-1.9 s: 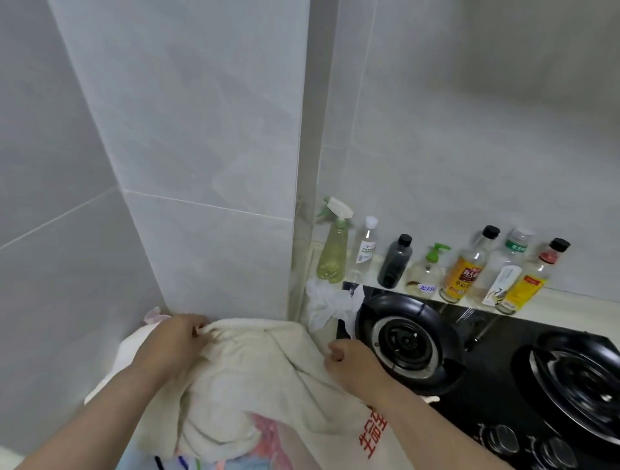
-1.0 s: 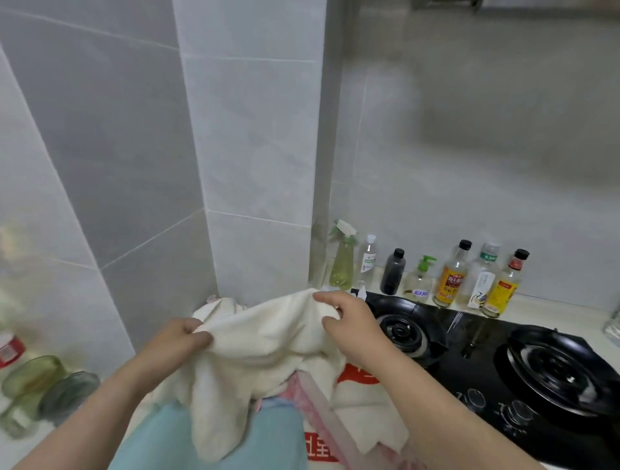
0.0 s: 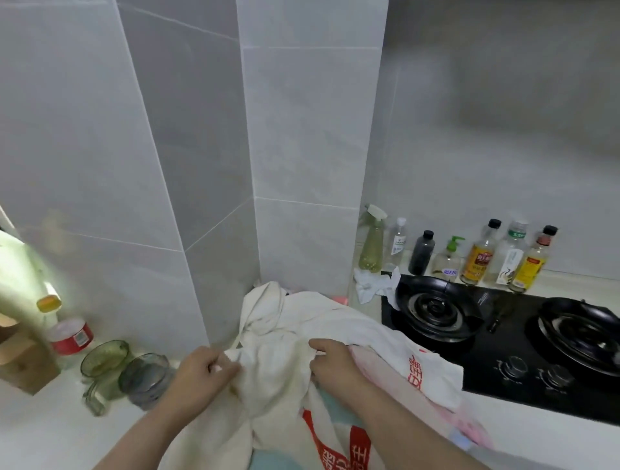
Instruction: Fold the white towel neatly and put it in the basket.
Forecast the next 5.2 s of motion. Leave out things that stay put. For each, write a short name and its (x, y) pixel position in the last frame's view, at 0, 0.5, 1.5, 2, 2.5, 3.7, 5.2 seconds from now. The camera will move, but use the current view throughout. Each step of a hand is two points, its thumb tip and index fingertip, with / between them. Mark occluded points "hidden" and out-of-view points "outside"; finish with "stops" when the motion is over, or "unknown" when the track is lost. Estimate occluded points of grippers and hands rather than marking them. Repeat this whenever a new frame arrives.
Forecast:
white towel with red stripe: (276, 397) (278, 412) outside outside outside outside outside
left hand: (236, 367)/(223, 378) (230, 429)/(231, 400) outside outside outside/(249, 463) outside outside
right hand: (313, 365)/(300, 351) (300, 445)/(300, 431) outside/(239, 468) outside outside outside (390, 468)/(380, 465)

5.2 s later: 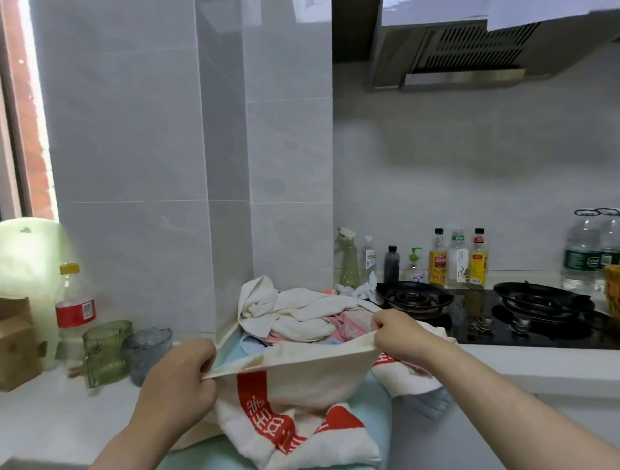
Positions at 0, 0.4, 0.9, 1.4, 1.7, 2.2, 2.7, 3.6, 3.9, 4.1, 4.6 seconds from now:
white towel with red stripe: (295, 402) (291, 394) (274, 340) (278, 304) (277, 298) (265, 305) (283, 344) (300, 379) (301, 387) (293, 394) (295, 397)
left hand: (195, 384)/(198, 374) (175, 383)/(187, 368) (184, 267)/(183, 262) (197, 214)/(196, 220) (179, 219)/(181, 211) (156, 207)/(159, 199) (191, 255)/(190, 248) (284, 352)/(280, 329) (282, 353)/(278, 340) (249, 371)/(254, 365) (202, 432)/(193, 433)
right hand: (391, 339)/(381, 334) (373, 320)/(382, 318) (367, 249)/(362, 236) (370, 214)/(367, 199) (384, 180)/(380, 183) (385, 186)/(374, 181) (379, 233)/(371, 232) (312, 357)/(312, 342) (314, 357)/(316, 355) (328, 367)/(322, 361) (379, 441)/(375, 442)

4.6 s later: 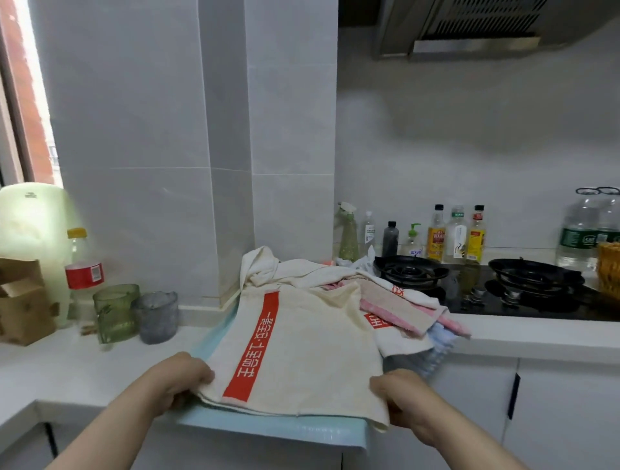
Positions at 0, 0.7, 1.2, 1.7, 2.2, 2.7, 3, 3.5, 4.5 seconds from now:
white towel with red stripe: (295, 354) (284, 343) (272, 382) (271, 391) (273, 378) (281, 374) (283, 371) (285, 371) (269, 374)
left hand: (209, 381)/(201, 382) (169, 403)/(183, 368) (152, 399)/(156, 400) (173, 365)/(174, 370) (201, 336)/(204, 341) (239, 333)/(240, 321) (279, 373)/(268, 347) (296, 382)/(283, 344) (279, 347)/(282, 347)
right hand: (372, 393)/(368, 394) (365, 381)/(358, 355) (387, 389)/(373, 375) (365, 339)/(364, 348) (347, 323)/(345, 332) (358, 340)/(365, 347) (359, 373)/(369, 377) (360, 358)/(361, 337) (290, 326)/(289, 311)

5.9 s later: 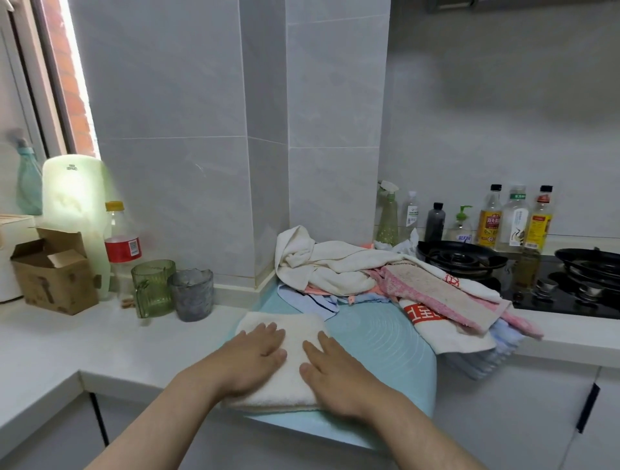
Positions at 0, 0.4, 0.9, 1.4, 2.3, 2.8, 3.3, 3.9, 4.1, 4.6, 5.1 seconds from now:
white towel with red stripe: (279, 363) (286, 362) (279, 350) (299, 326) (324, 346) (324, 363) (327, 368) (324, 369) (326, 368) (323, 334) (322, 336)
left hand: (284, 347)/(286, 324) (286, 361)/(272, 320) (272, 320)/(289, 273) (292, 282)/(292, 274) (288, 320)/(296, 313) (293, 351)/(284, 345) (296, 366)/(293, 363) (300, 382)/(282, 351) (297, 379)/(283, 341) (289, 319)/(283, 301) (293, 339)/(291, 310)
right hand: (302, 360)/(304, 336) (316, 355)/(324, 347) (324, 350)/(300, 325) (349, 332)/(344, 314) (367, 337)/(354, 313) (363, 344)/(363, 335) (368, 364)/(352, 349) (366, 367)/(351, 325) (364, 374)/(361, 338) (359, 328)/(357, 309) (358, 347)/(351, 315)

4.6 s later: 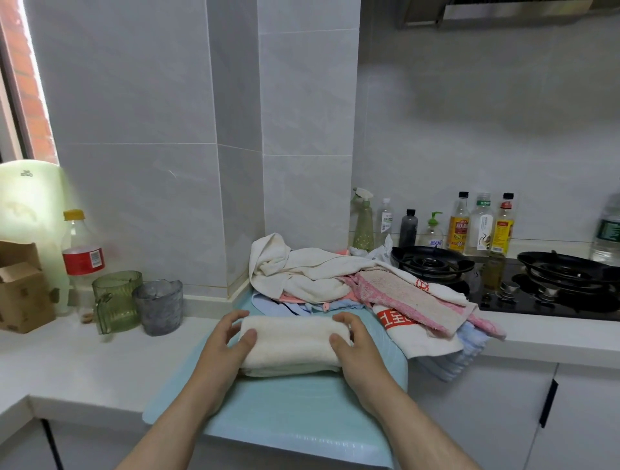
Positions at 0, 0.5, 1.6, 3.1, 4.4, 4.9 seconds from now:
white towel with red stripe: (294, 344) (294, 346) (296, 342) (507, 213) outside outside
left hand: (260, 330)/(254, 311) (264, 350)/(262, 320) (261, 356)/(259, 315) (443, 220)/(447, 190) outside outside
right hand: (331, 336)/(328, 317) (330, 356)/(323, 323) (333, 353)/(330, 317) (574, 231)/(570, 198) outside outside

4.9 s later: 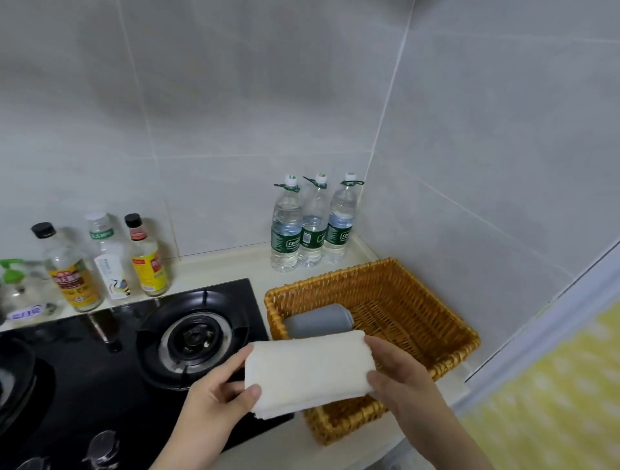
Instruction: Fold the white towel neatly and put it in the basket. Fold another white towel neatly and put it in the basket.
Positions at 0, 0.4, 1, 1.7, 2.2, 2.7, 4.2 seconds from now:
white towel with red stripe: (310, 372) (364, 344) (351, 348) (348, 354) (348, 352) (346, 357) outside
left hand: (269, 396)/(254, 353) (330, 364)/(321, 331) (325, 364)/(292, 342) (342, 346)/(313, 345) (331, 339)/(309, 336) (331, 342)/(310, 350) unknown
right hand: (367, 376)/(363, 345) (402, 338)/(391, 315) (370, 351)/(357, 335) (365, 353)/(356, 335) (345, 344)/(339, 318) (344, 348)/(340, 332) outside

